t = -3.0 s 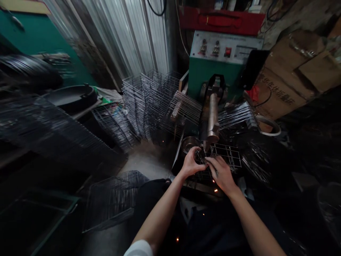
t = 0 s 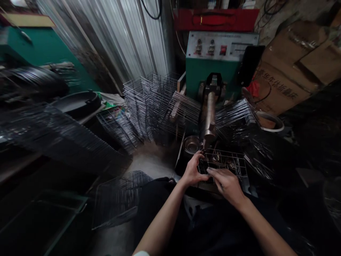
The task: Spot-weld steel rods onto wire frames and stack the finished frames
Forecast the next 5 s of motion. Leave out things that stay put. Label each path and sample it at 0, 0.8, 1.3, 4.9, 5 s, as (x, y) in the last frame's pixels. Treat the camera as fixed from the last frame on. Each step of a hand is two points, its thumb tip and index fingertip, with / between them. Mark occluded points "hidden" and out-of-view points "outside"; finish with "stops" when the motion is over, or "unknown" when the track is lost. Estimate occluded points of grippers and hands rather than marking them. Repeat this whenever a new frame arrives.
welded wire basket frame: (223, 167) (219, 166) (214, 159) (212, 155) (212, 155)
left hand: (208, 176)/(205, 160) (207, 170)/(203, 154) (206, 162)/(202, 147) (203, 159)/(199, 143) (203, 159)/(198, 142)
right hand: (215, 175)/(205, 170) (212, 168)/(204, 164) (210, 159)/(208, 155) (281, 236)/(282, 233) (284, 238)/(284, 233)

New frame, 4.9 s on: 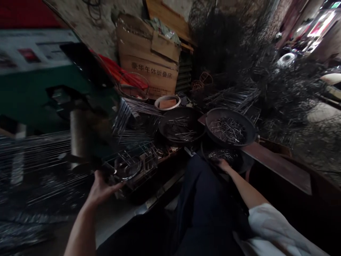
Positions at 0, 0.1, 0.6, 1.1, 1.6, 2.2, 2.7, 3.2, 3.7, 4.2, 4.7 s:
welded wire basket frame: (133, 167) (134, 167) (136, 175) (138, 184) (124, 191) (120, 191) (120, 194) (119, 190) (116, 187) (113, 186) (109, 181)
bunch of short steel rods: hidden hidden hidden (182, 152) (133, 182) (129, 187) (126, 189) (126, 184) (125, 181) (122, 176) (119, 167)
right hand: (213, 163)/(213, 161) (214, 163)/(213, 160) (214, 161)/(215, 158) (183, 150)/(182, 151) (132, 194)/(128, 192) (135, 190)/(123, 195) (132, 193)/(120, 198) (132, 189)/(120, 192) (123, 184)/(123, 185) (117, 180)/(124, 175) (117, 170)/(120, 171)

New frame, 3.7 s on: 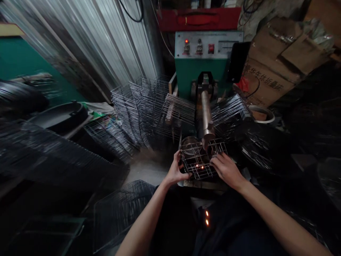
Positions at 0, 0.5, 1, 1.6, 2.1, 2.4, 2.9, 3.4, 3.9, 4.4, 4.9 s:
welded wire basket frame: (203, 160) (201, 157) (200, 152) (200, 150) (202, 160) (209, 178) (215, 166) (212, 161) (206, 157) (204, 151) (202, 150)
bunch of short steel rods: (213, 161) (212, 156) (213, 147) (226, 163) (235, 184) (218, 196) (215, 173) (214, 165) (212, 158) (213, 149) (238, 158)
left hand: (191, 175)/(182, 151) (190, 169)/(181, 146) (188, 160)/(181, 140) (189, 171)/(181, 147) (186, 179)/(178, 154) (195, 193)/(195, 161) (206, 182)/(201, 153) (203, 170)/(198, 145) (202, 161)/(195, 138) (199, 153)/(193, 127) (191, 167)/(182, 146)
right hand: (212, 163)/(210, 163) (209, 156)/(213, 156) (211, 149)/(210, 151) (229, 162)/(229, 157) (243, 182)/(236, 180) (221, 198)/(215, 198) (218, 180)/(209, 174) (217, 169)/(206, 164) (210, 159)/(211, 159) (213, 150)/(213, 148) (236, 161)/(238, 159)

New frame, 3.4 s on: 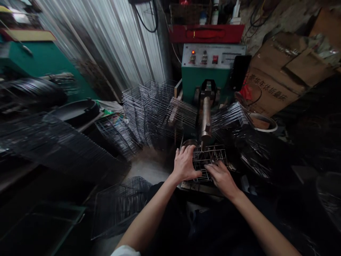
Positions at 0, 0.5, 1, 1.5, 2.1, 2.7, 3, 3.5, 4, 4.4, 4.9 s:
welded wire basket frame: (208, 163) (203, 159) (201, 152) (201, 152) (201, 178) (206, 170) (204, 163) (202, 159) (199, 154) (199, 151) (202, 164)
bunch of short steel rods: (209, 167) (209, 160) (210, 151) (233, 161) (208, 185) (209, 174) (209, 166) (209, 157) (210, 150) (213, 154) (221, 172)
left hand: (199, 171)/(196, 147) (198, 162)/(194, 140) (197, 154)/(193, 130) (188, 167)/(182, 146) (196, 185)/(194, 149) (199, 179)/(196, 142) (200, 170)/(197, 136) (199, 162)/(196, 133) (197, 153)/(195, 125) (186, 164)/(178, 134) (185, 177)/(182, 155)
right hand: (212, 171)/(203, 165) (207, 160)/(208, 161) (210, 152)/(210, 151) (230, 164)/(233, 163) (206, 186)/(205, 187) (212, 179)/(202, 173) (212, 170)/(202, 165) (207, 159)/(209, 159) (208, 151)/(208, 152) (212, 155)/(208, 152) (220, 173)/(223, 168)

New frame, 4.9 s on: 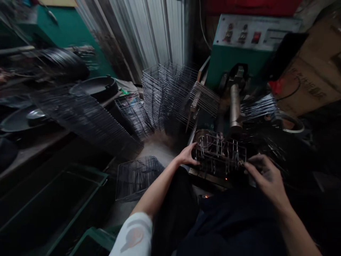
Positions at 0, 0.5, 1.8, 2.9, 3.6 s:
welded wire basket frame: (220, 154) (217, 159) (226, 153) (220, 142) (228, 137)
bunch of short steel rods: (246, 164) (228, 181) (228, 158) hidden hidden
left hand: (200, 163)/(199, 142) (202, 168)/(202, 143) (218, 161)/(222, 136) (217, 139)/(217, 123) (211, 123)/(211, 121)
right hand: (246, 164)/(247, 160) (229, 182)/(225, 184) (230, 161)/(223, 155) (238, 131)/(236, 132) (245, 127)/(246, 131)

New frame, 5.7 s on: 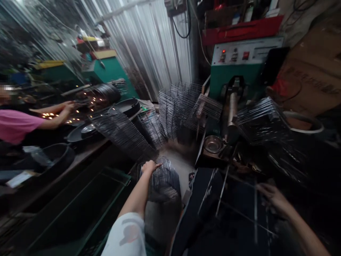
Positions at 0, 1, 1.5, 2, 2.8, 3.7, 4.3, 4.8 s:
flat wire grid frame: (240, 208) (230, 189) (230, 205) (240, 220) (237, 215) (240, 214) (259, 228) (240, 207)
thin rectangular wire frame: hidden hidden hidden hidden hidden hidden (227, 195) (240, 209)
left hand: (162, 163)/(154, 165) (202, 117)/(200, 118) (202, 178)/(201, 173) (210, 185)/(212, 183) (213, 193)/(212, 184) (210, 222)/(214, 190) (212, 202)/(211, 177) (216, 178)/(216, 169)
right hand: (257, 184)/(257, 187) (282, 120)/(279, 120) (306, 136)/(295, 132) (278, 213)/(275, 197) (270, 216)/(264, 201) (280, 243)/(267, 212) (276, 217)/(280, 176) (270, 203)/(265, 189)

